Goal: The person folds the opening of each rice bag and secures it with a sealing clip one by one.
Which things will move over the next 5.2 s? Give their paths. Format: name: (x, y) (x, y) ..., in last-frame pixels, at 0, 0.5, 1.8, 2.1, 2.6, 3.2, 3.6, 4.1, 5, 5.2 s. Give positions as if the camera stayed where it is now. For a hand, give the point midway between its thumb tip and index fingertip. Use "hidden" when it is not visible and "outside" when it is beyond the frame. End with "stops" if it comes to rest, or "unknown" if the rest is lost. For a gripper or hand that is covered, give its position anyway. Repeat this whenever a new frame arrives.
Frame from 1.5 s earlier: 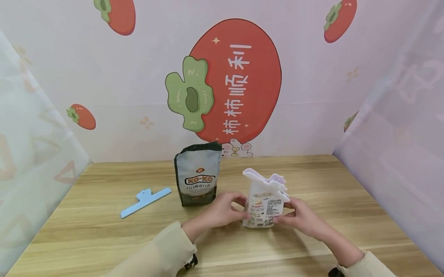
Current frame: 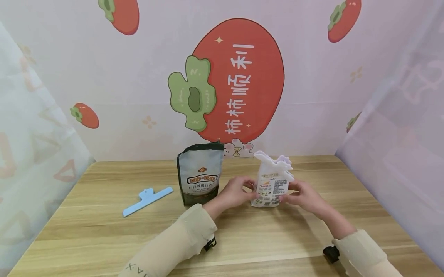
left hand: (260, 192) (257, 194) (206, 204) (181, 191) (176, 178) (184, 180) (185, 181) (187, 182) (190, 188) (191, 192)
right hand: (281, 192) (283, 192) (290, 186) (271, 186) (241, 182) (222, 177) (214, 177) (212, 179) (214, 182) (215, 185)

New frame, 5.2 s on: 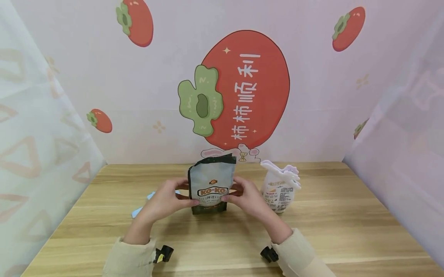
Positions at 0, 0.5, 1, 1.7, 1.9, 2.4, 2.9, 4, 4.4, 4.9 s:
green KO-KO rice bag: (211, 186) (219, 194) (227, 203) (236, 212) stops
left hand: (198, 194) (206, 202) (213, 210) (221, 219) (223, 219) (220, 212) (214, 190) (224, 195) (225, 196) (223, 199)
right hand: (221, 189) (229, 197) (238, 208) (248, 217) (249, 218) (253, 210) (250, 187) (234, 191) (230, 195) (230, 194)

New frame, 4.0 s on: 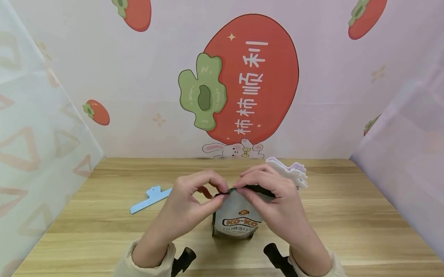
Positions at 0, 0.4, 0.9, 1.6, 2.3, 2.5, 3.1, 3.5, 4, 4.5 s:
left hand: (226, 196) (227, 198) (225, 200) (227, 194) (230, 196) (230, 196) (231, 199) (227, 201) (224, 205) (219, 206)

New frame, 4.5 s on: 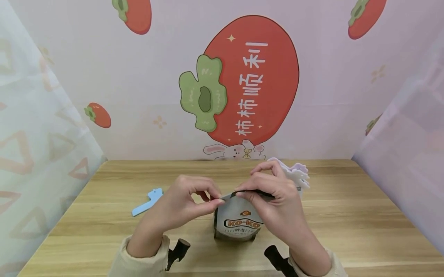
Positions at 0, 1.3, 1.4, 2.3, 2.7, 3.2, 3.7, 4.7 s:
blue sealing clip: (151, 202) (151, 202) (151, 202) (151, 202) (151, 202) (151, 202) (158, 201) (161, 204)
left hand: (220, 206) (212, 199) (203, 194) (160, 186) (156, 188) (155, 191) (153, 195) (161, 196)

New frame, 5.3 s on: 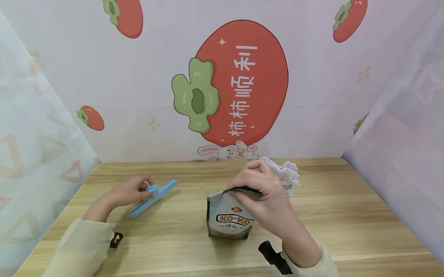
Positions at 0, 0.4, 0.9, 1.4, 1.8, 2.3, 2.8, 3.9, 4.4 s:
blue sealing clip: (154, 197) (156, 188) hidden hidden (173, 196) (181, 198) (178, 199) (187, 200) (190, 198)
left hand: (154, 193) (154, 187) (156, 186) (163, 190) (170, 197) (180, 201) (181, 203) (189, 209) (190, 208)

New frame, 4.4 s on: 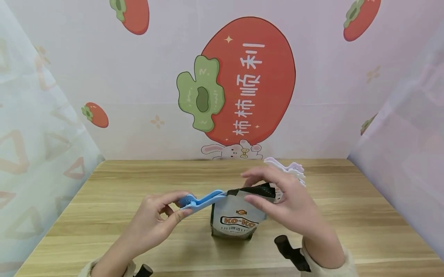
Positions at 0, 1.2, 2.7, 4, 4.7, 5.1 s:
blue sealing clip: (201, 202) (210, 197) (230, 190) (227, 193) (227, 191) (223, 188)
left hand: (195, 208) (203, 202) (219, 199) (206, 211) (215, 218) (211, 217)
right hand: (243, 192) (247, 196) (245, 199) (261, 214) (250, 222) (246, 218)

